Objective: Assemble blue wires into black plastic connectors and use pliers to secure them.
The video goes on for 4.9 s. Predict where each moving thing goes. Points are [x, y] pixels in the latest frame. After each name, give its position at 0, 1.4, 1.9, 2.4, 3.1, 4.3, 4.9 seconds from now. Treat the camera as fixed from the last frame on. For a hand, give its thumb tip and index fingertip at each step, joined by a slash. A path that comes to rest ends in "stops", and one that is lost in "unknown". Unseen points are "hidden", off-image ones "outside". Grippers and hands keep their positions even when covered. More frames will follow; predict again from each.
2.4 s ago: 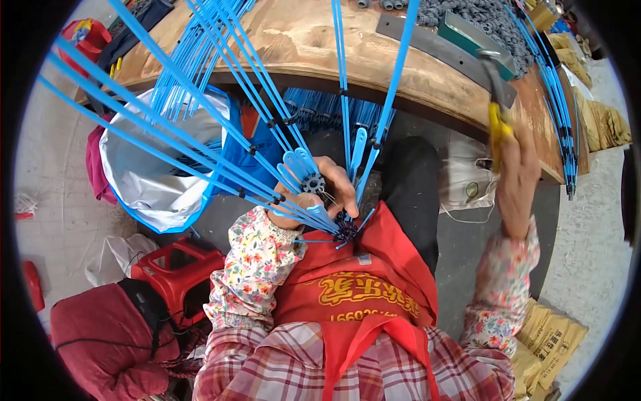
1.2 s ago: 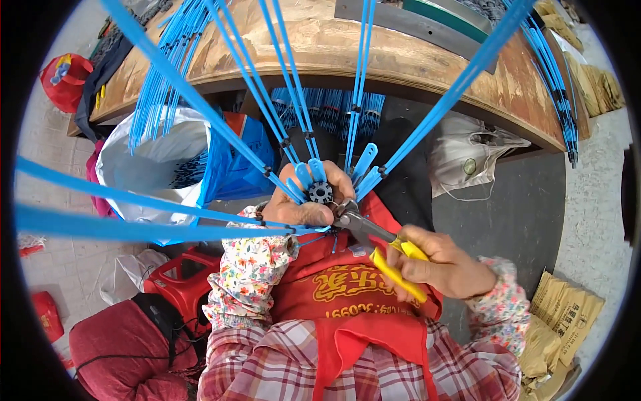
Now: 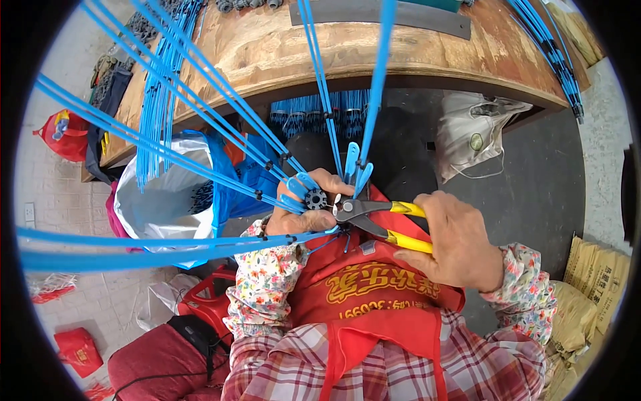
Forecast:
yellow-handled pliers: [388, 222] [378, 242] [370, 246] [365, 251] [363, 243] [393, 50] [405, 32]
assembled blue rib frame with gray hub: [311, 192] [310, 195] [305, 193] [308, 197] [305, 192] [271, 165] [345, 92]
left hand: [337, 228]/[346, 186] [319, 234]/[340, 193] [309, 223]/[331, 190] [311, 231]/[335, 198] [311, 222]/[328, 194] [268, 160]/[278, 147] [232, 90]/[288, 43]
right hand: [406, 258]/[419, 218] [405, 272]/[403, 254] [386, 285]/[399, 249] [386, 266]/[385, 273] [384, 258]/[383, 268] [403, 85]/[406, 60] [398, 199]/[418, 129]

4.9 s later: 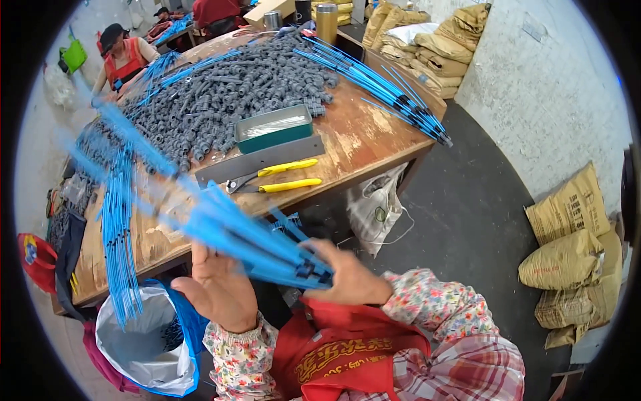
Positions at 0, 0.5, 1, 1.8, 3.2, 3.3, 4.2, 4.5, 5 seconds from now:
assembled blue rib frame with gray hub: [245, 239] [372, 74] [351, 74] [358, 86] stops
bundle of blue ribs with black tips: hidden hidden hidden [148, 207] [168, 175] [160, 179] [208, 247] [210, 245] [214, 258]
left hand: [175, 261]/[197, 220] [226, 261]/[238, 253] [146, 267]/[148, 258] [186, 255]/[173, 241] [113, 286]/[116, 277] [109, 283]/[112, 272] [168, 215]/[164, 215] [154, 218]/[157, 224] [151, 237]/[150, 239]
right hand: [309, 298]/[303, 245] [415, 112]/[422, 91] [375, 94]/[381, 72] [121, 170]/[137, 158] [132, 128]/[132, 135] [133, 149]/[135, 154] [182, 246]/[187, 212] [200, 227]/[209, 220] [211, 188]/[215, 190]

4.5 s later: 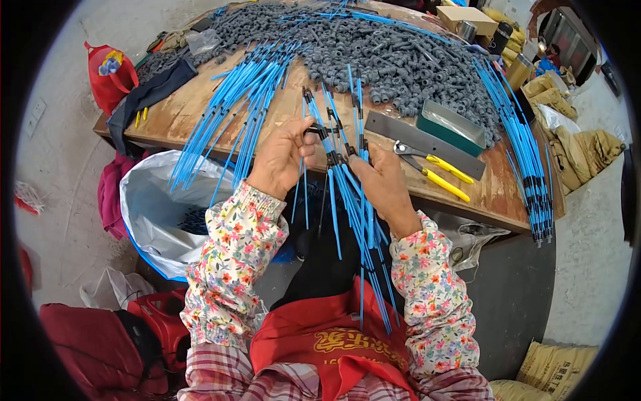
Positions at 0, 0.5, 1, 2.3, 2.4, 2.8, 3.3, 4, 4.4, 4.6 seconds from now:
bundle of blue ribs with black tips: [346, 180] [340, 194] [347, 191] [341, 195] [340, 191] [327, 172] [310, 172] [277, 174] [263, 177] [265, 177]
left hand: [308, 118]/[307, 125] [286, 131]/[282, 132] [289, 126]/[289, 126] [222, 114]/[227, 105] [259, 102]/[270, 90] [304, 114]/[317, 102] [268, 91]/[274, 87] [234, 110]/[238, 98] [235, 121]/[239, 100] [237, 122]/[239, 105]
right hand: [350, 159]/[357, 159] [387, 137]/[386, 140] [346, 150]/[350, 143] [423, 102]/[428, 106] [393, 105]/[397, 109] [323, 131]/[329, 133] [299, 133]/[303, 132] [339, 114]/[347, 123] [329, 128]/[332, 127] [274, 129]/[282, 132]

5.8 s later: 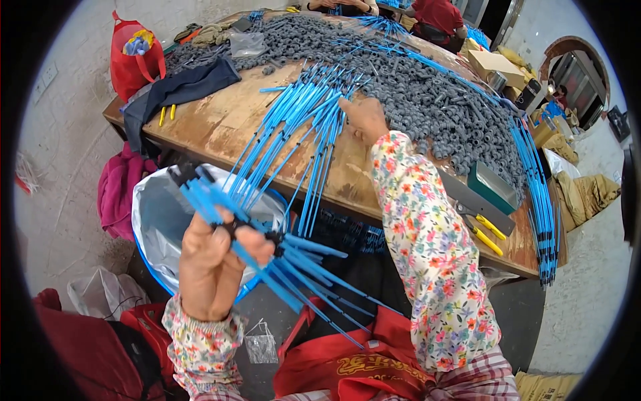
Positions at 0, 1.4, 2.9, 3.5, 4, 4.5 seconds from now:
bundle of blue ribs with black tips: [270, 251] [285, 240] [360, 265] [348, 278] [500, 260] [467, 279]
small bunch of blue ribs: [330, 140] [471, 161] [394, 269] hidden hidden hidden
left hand: [215, 233]/[226, 214] [215, 199]/[228, 184] [355, 222]/[348, 183] [310, 219]/[308, 198] [560, 294]/[567, 259] [509, 319]/[512, 296]
right hand: [342, 102]/[352, 114] [493, 97]/[468, 99] [397, 243]/[372, 261] [347, 262]/[361, 228] [429, 310]/[450, 234] [425, 297]/[438, 256]

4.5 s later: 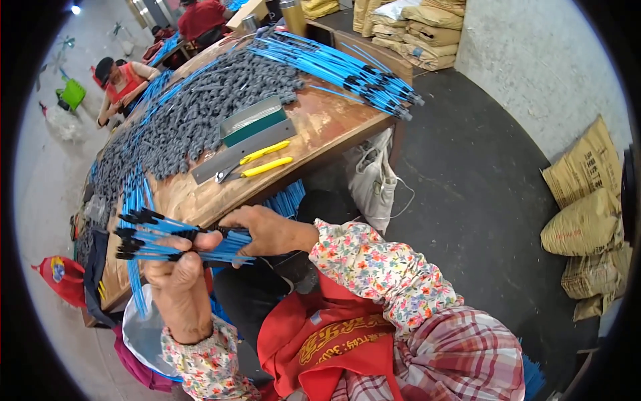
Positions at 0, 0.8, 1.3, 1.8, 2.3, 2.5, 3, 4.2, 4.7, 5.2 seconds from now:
yellow-handled pliers: [252, 163] [240, 165] [229, 162] [220, 165] stops
bundle of blue ribs with black tips: [195, 244] [238, 245] [228, 235] [231, 213] [229, 201] [227, 204] stops
thin silver wire: hidden hidden hidden hidden [245, 121] [220, 123] [209, 168] [210, 161] [206, 165] [204, 167]
left hand: [196, 260]/[185, 239] [237, 250]/[241, 244] [239, 236]/[242, 231] [237, 213]/[240, 203] [234, 199]/[236, 187] [234, 201]/[234, 189] [229, 197]/[230, 185] [230, 194]/[232, 185] [225, 195]/[230, 188] [225, 194]/[230, 187]
right hand: [237, 266]/[224, 227] [259, 182]/[252, 161] [264, 163]/[263, 149] [259, 121]/[261, 119] [252, 107]/[252, 107] [229, 115]/[228, 117] [229, 157]/[222, 156] [226, 160]/[213, 154] [223, 158]/[200, 157] [219, 156]/[201, 159]

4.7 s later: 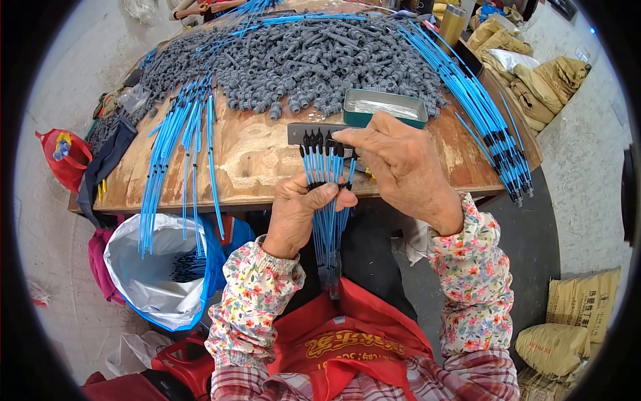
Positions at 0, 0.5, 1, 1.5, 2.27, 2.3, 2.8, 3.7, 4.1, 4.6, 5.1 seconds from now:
bundle of blue ribs with black tips: [327, 190] [327, 190] [328, 195] [329, 193] [329, 195] [329, 195] [328, 197] [330, 198] [329, 199] [328, 207] [319, 197]
thin silver wire: [344, 145] [341, 147] [339, 149] [335, 144] [330, 144] [331, 144] [324, 144] [323, 148] [321, 149] [316, 160] [312, 170]
left hand: [334, 185]/[341, 179] [334, 184]/[343, 178] [335, 186]/[343, 182] [334, 183]/[343, 180] [332, 181]/[342, 180] [333, 182]/[342, 180] [325, 179]/[340, 180] [325, 180]/[345, 183] [323, 182]/[344, 187] [335, 193]/[341, 189] [329, 199]/[335, 185]
right hand: [368, 150]/[343, 132] [367, 147]/[343, 136] [355, 146]/[342, 140] [354, 143]/[346, 139] [353, 154]/[343, 137] [352, 153]/[342, 136] [346, 141]/[331, 135] [346, 145]/[330, 142] [345, 146]/[329, 144] [321, 155]/[311, 110] [380, 102]/[384, 99]

